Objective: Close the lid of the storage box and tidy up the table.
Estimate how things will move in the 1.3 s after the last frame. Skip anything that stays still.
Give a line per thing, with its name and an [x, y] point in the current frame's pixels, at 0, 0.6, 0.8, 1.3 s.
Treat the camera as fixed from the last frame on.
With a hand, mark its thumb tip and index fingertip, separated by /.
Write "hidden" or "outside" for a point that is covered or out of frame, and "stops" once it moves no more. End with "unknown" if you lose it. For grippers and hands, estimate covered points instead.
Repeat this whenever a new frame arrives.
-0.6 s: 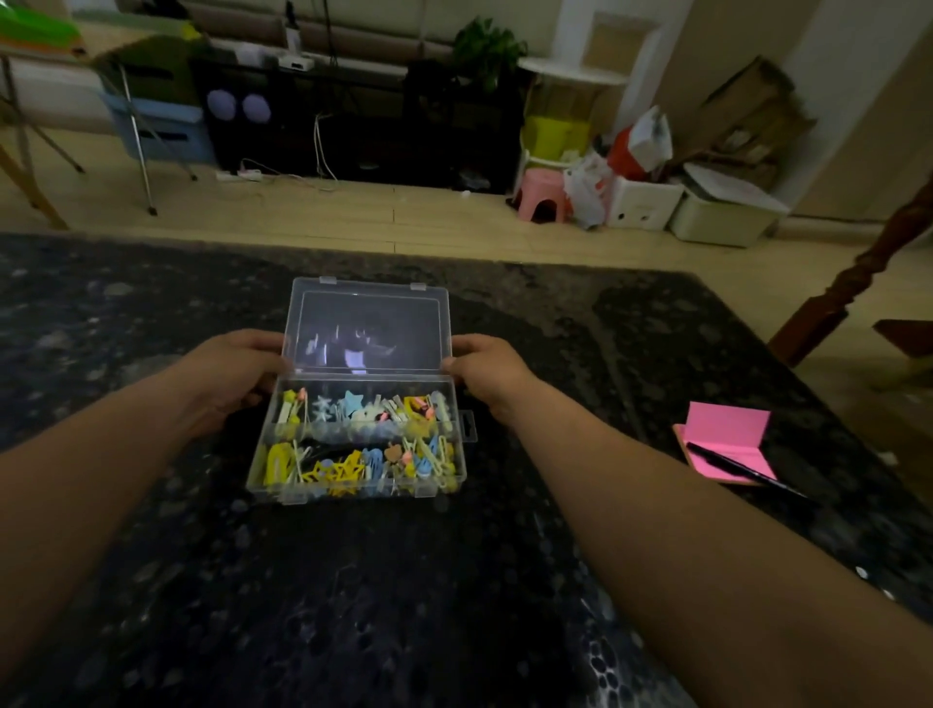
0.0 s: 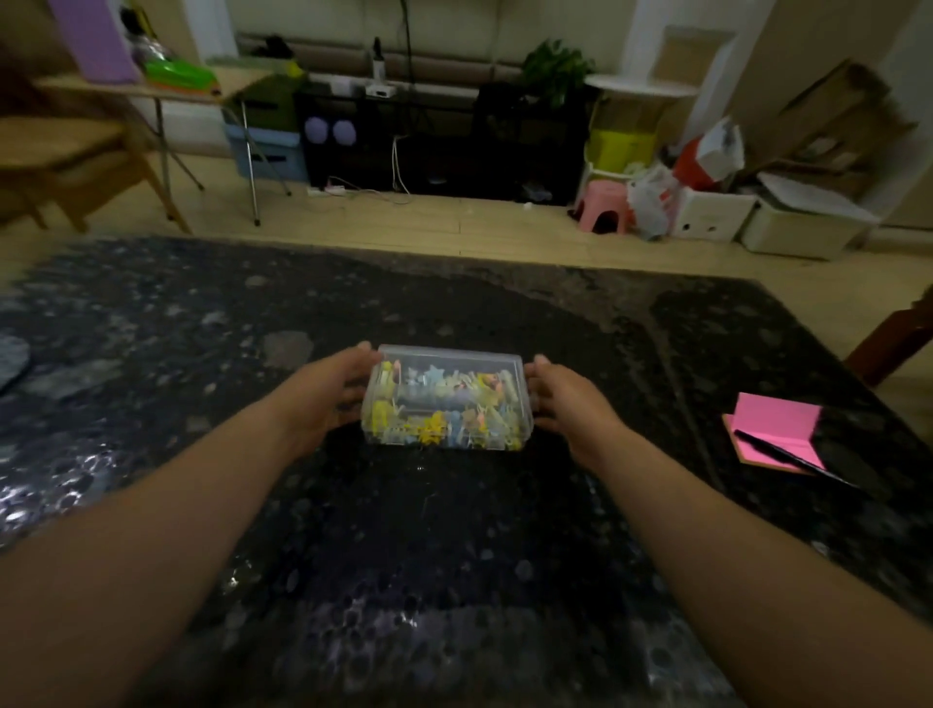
clear plastic storage box of colorful hair accessories: [446, 401] [441, 400] [394, 378] [355, 336]
left hand: [379, 352]/[393, 365] [423, 450]/[385, 392] [374, 420]/[338, 370] [332, 372]/[300, 324]
right hand: [534, 361]/[515, 373] [466, 447]/[494, 395] [419, 420]/[447, 378] [374, 371]/[401, 333]

